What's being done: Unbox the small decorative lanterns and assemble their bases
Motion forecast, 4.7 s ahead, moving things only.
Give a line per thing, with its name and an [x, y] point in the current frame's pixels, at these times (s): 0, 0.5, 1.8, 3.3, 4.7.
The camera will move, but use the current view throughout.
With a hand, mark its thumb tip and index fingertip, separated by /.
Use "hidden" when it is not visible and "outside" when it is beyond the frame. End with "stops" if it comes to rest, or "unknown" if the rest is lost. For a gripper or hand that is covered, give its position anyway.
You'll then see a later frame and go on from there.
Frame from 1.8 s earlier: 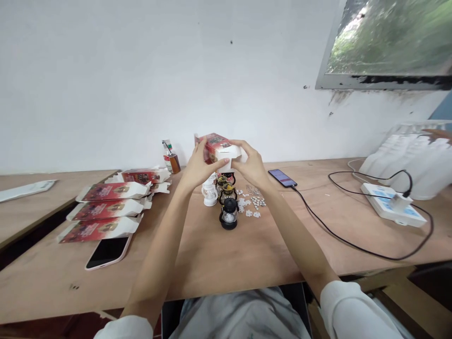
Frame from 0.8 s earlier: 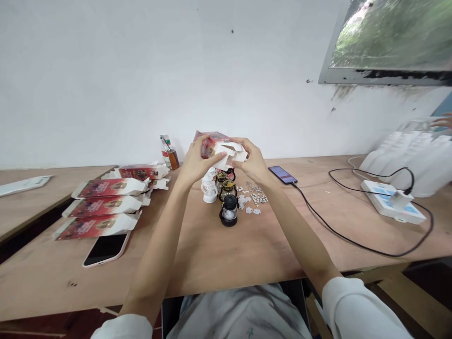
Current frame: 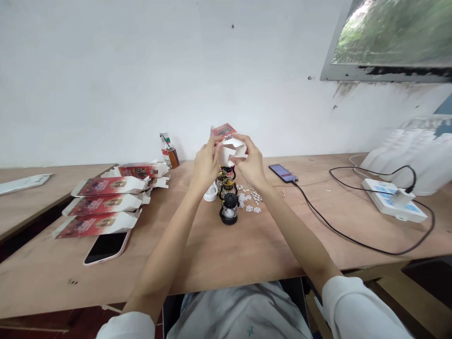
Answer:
red printed lantern box: [228, 143] [223, 141] [222, 130] [221, 152] [230, 158]
left hand: [223, 143]/[226, 138] [232, 152]/[227, 131] [236, 160]/[230, 139] [230, 156]/[225, 145] [248, 173]/[235, 154]

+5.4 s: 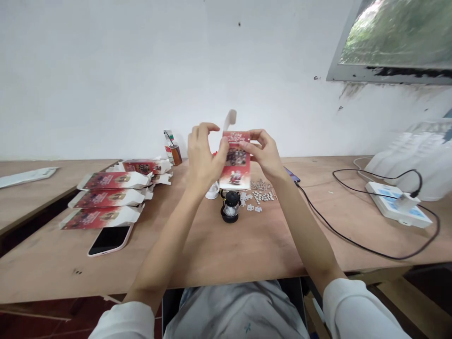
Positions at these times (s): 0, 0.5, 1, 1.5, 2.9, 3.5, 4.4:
red printed lantern box: [235, 160] [219, 163] [207, 159] [216, 189] [231, 185] [229, 184] [229, 182]
black mini lantern: [230, 207] [230, 207] [228, 208] [241, 161] [237, 152] [235, 156] [234, 156]
left hand: [230, 141]/[225, 132] [222, 151]/[218, 124] [209, 149]/[195, 129] [229, 174]/[223, 156] [237, 171]/[223, 156] stops
right hand: [240, 143]/[243, 137] [222, 160]/[224, 147] [235, 207]/[231, 201] [260, 136]/[247, 127] [230, 156]/[233, 137] [234, 167]/[227, 150] [229, 162]/[225, 141]

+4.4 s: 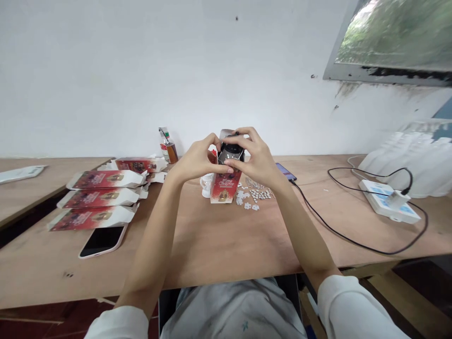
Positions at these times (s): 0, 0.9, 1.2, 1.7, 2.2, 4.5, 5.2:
red printed lantern box: [226, 180] [223, 176] [219, 176] [218, 177] [213, 173] [198, 150] [198, 150]
left hand: [234, 171]/[220, 153] [231, 156]/[239, 142] [230, 154]/[236, 154] [231, 166]/[218, 140] [224, 148]/[210, 139] [152, 114]/[165, 107] [223, 204]/[217, 200]
right hand: [226, 160]/[221, 138] [238, 147]/[238, 127] [245, 139]/[243, 121] [233, 152]/[228, 154] [225, 169]/[220, 159] [261, 198]/[256, 198] [274, 196]/[269, 193]

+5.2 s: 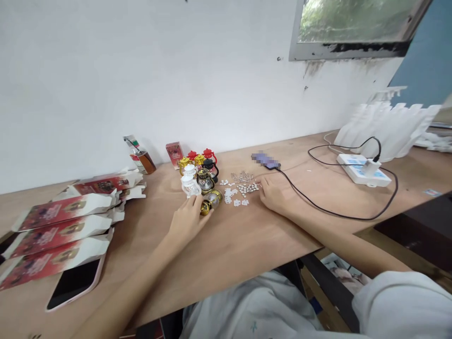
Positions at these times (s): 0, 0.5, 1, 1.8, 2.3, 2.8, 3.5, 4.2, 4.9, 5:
bronze mini lantern: [210, 202] [212, 204] [214, 203] [207, 212] [208, 213] [209, 213] stops
left hand: [210, 209]/[203, 206] [209, 216]/[201, 203] [214, 213]/[210, 199] [207, 217]/[210, 200] [209, 216]/[210, 202] [209, 217]/[211, 202] [215, 218]/[216, 200] [213, 219]/[213, 197] [213, 220]/[216, 204] [212, 219]/[216, 204]
right hand: [262, 189]/[256, 186] [258, 189]/[256, 187] [251, 191]/[250, 193] [257, 192]/[253, 195] [256, 193]/[250, 193] [249, 193]/[245, 194] [224, 210]/[222, 213] [240, 187]/[239, 190] [244, 197]/[245, 198] [244, 197]/[246, 198]

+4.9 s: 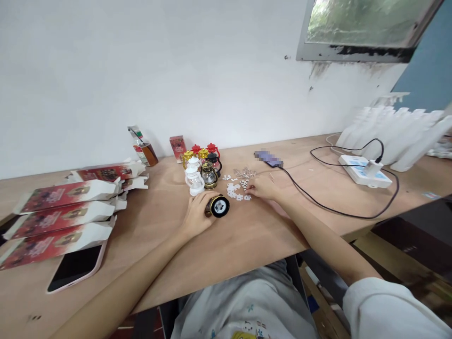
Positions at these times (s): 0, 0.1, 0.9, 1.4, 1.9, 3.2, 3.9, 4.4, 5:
right hand: [246, 191]/[248, 192] [246, 191]/[248, 192] [246, 183]/[240, 185] [230, 204]/[219, 205] [227, 208]/[225, 210] [247, 189]/[244, 189] [230, 197]/[230, 198] [226, 202]/[226, 204] [220, 215]/[214, 206]

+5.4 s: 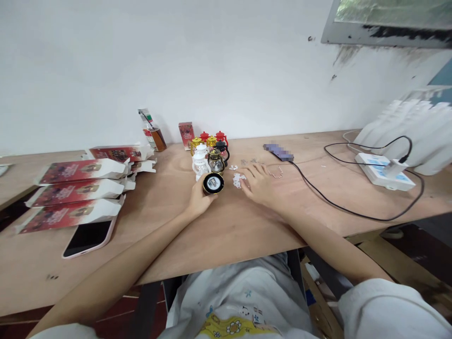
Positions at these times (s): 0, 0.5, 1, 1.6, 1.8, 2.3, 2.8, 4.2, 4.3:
bronze mini lantern: [213, 184] [214, 184] [219, 190] [221, 192] [222, 193] [221, 193] [222, 194] [225, 188] [226, 188]
small white battery cover: hidden hidden [227, 187] [225, 192] [227, 192] [224, 192] [225, 194] [236, 185] [236, 185]
left hand: [217, 193]/[215, 177] [218, 194]/[217, 178] [220, 196]/[223, 183] [217, 199]/[224, 185] [218, 199]/[225, 185] [218, 200]/[226, 185] [219, 202]/[228, 187] [223, 200]/[223, 181] [223, 200]/[223, 182]
right hand: [242, 180]/[237, 172] [247, 187]/[241, 181] [236, 192]/[229, 189] [232, 197]/[229, 199] [231, 198]/[231, 200] [225, 202]/[226, 200] [225, 200]/[227, 196] [229, 195]/[234, 184] [229, 195]/[234, 184]

